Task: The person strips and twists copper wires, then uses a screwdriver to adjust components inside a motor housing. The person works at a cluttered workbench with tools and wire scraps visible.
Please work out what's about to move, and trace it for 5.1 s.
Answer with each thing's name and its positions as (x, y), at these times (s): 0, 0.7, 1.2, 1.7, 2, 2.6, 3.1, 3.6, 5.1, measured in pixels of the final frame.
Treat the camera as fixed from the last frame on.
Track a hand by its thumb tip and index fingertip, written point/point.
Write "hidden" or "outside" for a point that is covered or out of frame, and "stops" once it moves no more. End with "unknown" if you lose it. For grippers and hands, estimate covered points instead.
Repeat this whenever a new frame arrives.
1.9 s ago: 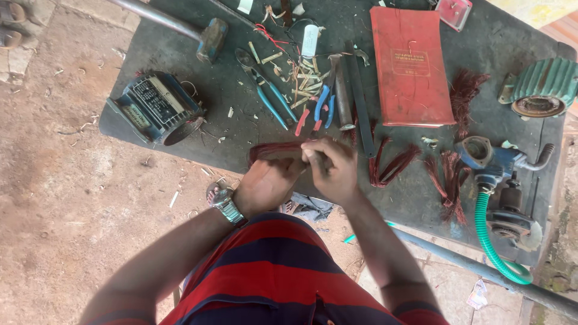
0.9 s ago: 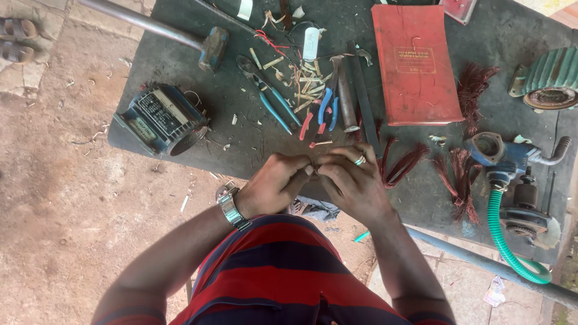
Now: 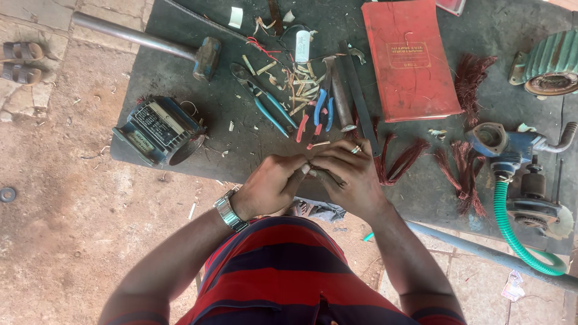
long copper wire bundle: (312, 169) (321, 171) (313, 165) (356, 178) (308, 162) (285, 143) (272, 91) (309, 156) (364, 146)
tangled copper wire bundle: (464, 178) (464, 178) (464, 178) (464, 178) (464, 178) (464, 178) (464, 178) (464, 178) (486, 168)
left hand: (305, 172)/(308, 170) (315, 175)/(316, 179) (338, 192)/(346, 180) (343, 189)/(350, 179) (333, 198)/(337, 184) (296, 185)/(297, 180) (237, 93)/(246, 108) (287, 133)/(288, 154) (352, 137)/(346, 145)
right hand: (312, 173)/(314, 165) (323, 175)/(326, 164) (346, 188)/(354, 182) (359, 183)/(361, 176) (348, 183)/(350, 175) (311, 186)/(309, 185) (298, 184)/(299, 183) (310, 153)/(307, 142) (485, 184)/(496, 186)

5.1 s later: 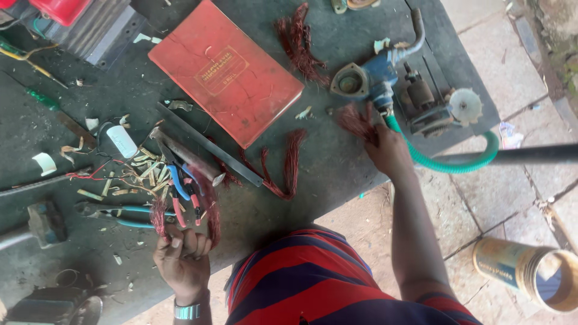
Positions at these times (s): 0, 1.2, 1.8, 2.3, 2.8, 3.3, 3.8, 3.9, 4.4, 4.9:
long copper wire bundle: (201, 230) (180, 255) (127, 296) (112, 310) (119, 312) (117, 309) (138, 297) (138, 296) (157, 285) (208, 264)
tangled copper wire bundle: (359, 122) (362, 38) stops
V-shaped copper wire bundle: (287, 172) (287, 172) (287, 172) (287, 172) (287, 172) (287, 172) (287, 172) (287, 172) (272, 160) (348, 154)
small looped copper wire bundle: (230, 176) (230, 176) (230, 176) (208, 150) (208, 152) (257, 141) (275, 171) (261, 170) (266, 157) (337, 154)
long flat dark metal file: (212, 147) (212, 147) (190, 165) stops
left hand: (176, 239)/(179, 247) (166, 261)/(168, 271) (117, 308)/(118, 322) (102, 318)/outside (115, 313)/outside (107, 314)/outside (128, 300)/(122, 320) (128, 299)/(121, 321) (147, 288)/(141, 303) (202, 263)/(194, 274)
right hand: (366, 140)/(376, 136) (243, 157)/(241, 150) (196, 184)/(204, 183) (204, 161)/(208, 149) (206, 163)/(207, 152) (254, 162)/(253, 139) (275, 178)/(267, 160) (290, 172)/(282, 156) (258, 191)/(260, 158) (356, 167)/(337, 160)

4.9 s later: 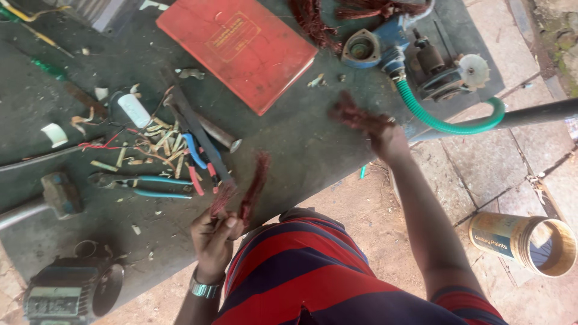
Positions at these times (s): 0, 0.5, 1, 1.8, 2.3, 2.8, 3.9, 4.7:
long copper wire bundle: (240, 217) (285, 200) (292, 164) (293, 173) (299, 148) (314, 145) (314, 137) (314, 137)
V-shaped copper wire bundle: (361, 120) (377, 109) stops
small looped copper wire bundle: (354, 116) (379, 96) (375, 99) (375, 99) (375, 99) (375, 99) hidden hidden
dark blue motor housing: (72, 292) (72, 292) (72, 292) (72, 292) (72, 292) (72, 292) (75, 286) (73, 260)
left hand: (231, 218)/(225, 229) (264, 175)/(263, 179) (283, 160)/(283, 173) (265, 167)/(277, 168) (310, 187)/(298, 158) (317, 178)/(312, 170) (81, 321)/outside outside
right hand: (372, 129)/(354, 122) (383, 130)/(378, 114) (289, 160)/(275, 158) (302, 132)/(307, 155) (315, 130)/(300, 127) (318, 122)/(309, 134) (243, 161)/(239, 156) (111, 232)/(105, 227)

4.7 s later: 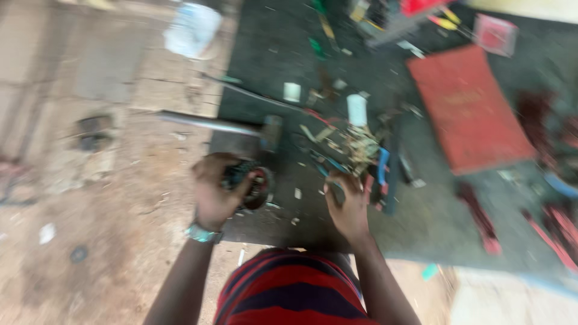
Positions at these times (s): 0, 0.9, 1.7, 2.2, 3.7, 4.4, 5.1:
dark blue motor housing: (244, 183) (248, 178) (246, 209) (232, 206) (316, 222) (320, 215) (315, 210)
green-handled screwdriver: (316, 45) (316, 45) (316, 45) (312, 40) (378, 195) (363, 216) (364, 198)
left hand: (253, 174)/(240, 159) (265, 179)/(227, 157) (260, 211)/(240, 183) (236, 203)/(215, 179) (324, 217)/(309, 198) (330, 205)/(312, 189) (327, 200)/(313, 176)
right hand: (326, 188)/(329, 181) (414, 170)/(408, 161) (375, 132)/(374, 120) (282, 46)/(285, 41) (383, 210)/(379, 191) (376, 235)/(362, 221) (365, 215)/(355, 205)

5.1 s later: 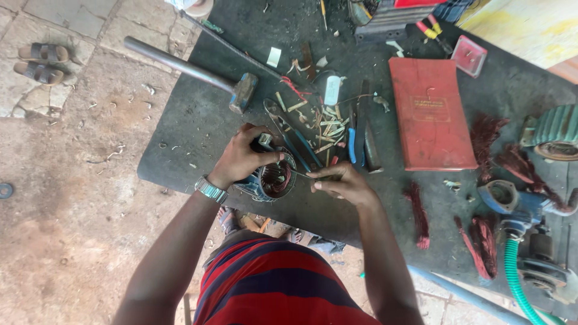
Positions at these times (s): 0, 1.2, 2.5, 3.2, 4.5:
dark blue motor housing: (269, 172) (263, 170) (260, 193) (258, 179) (264, 168)
green-handled screwdriver: (321, 178) (311, 180) (307, 228) (304, 219) (318, 227)
left hand: (281, 158)/(274, 133) (277, 159)/(274, 131) (265, 203)/(268, 181) (266, 175)/(270, 149) (269, 158)/(270, 142)
right hand: (316, 186)/(309, 175) (306, 184)/(300, 176) (302, 234)/(300, 217) (297, 223)/(293, 202) (302, 246)/(302, 204)

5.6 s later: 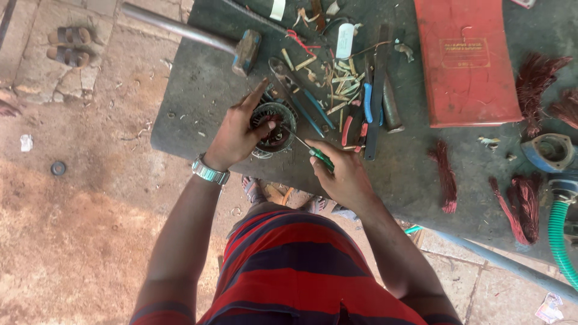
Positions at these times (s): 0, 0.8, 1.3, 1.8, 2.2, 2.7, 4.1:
green-handled screwdriver: (314, 153) (328, 137) (324, 138) (300, 159) (301, 162) (316, 167) (368, 174)
left hand: (273, 125)/(264, 77) (278, 125)/(267, 74) (278, 125)/(266, 74) (276, 126)/(264, 75) (269, 115)/(265, 74) (283, 127)/(270, 76) (260, 127)/(269, 100)
right hand: (312, 158)/(308, 139) (324, 146)/(317, 131) (316, 148)/(310, 134) (295, 164)/(293, 145) (297, 165)/(294, 146) (313, 174)/(306, 151) (369, 184)/(362, 169)

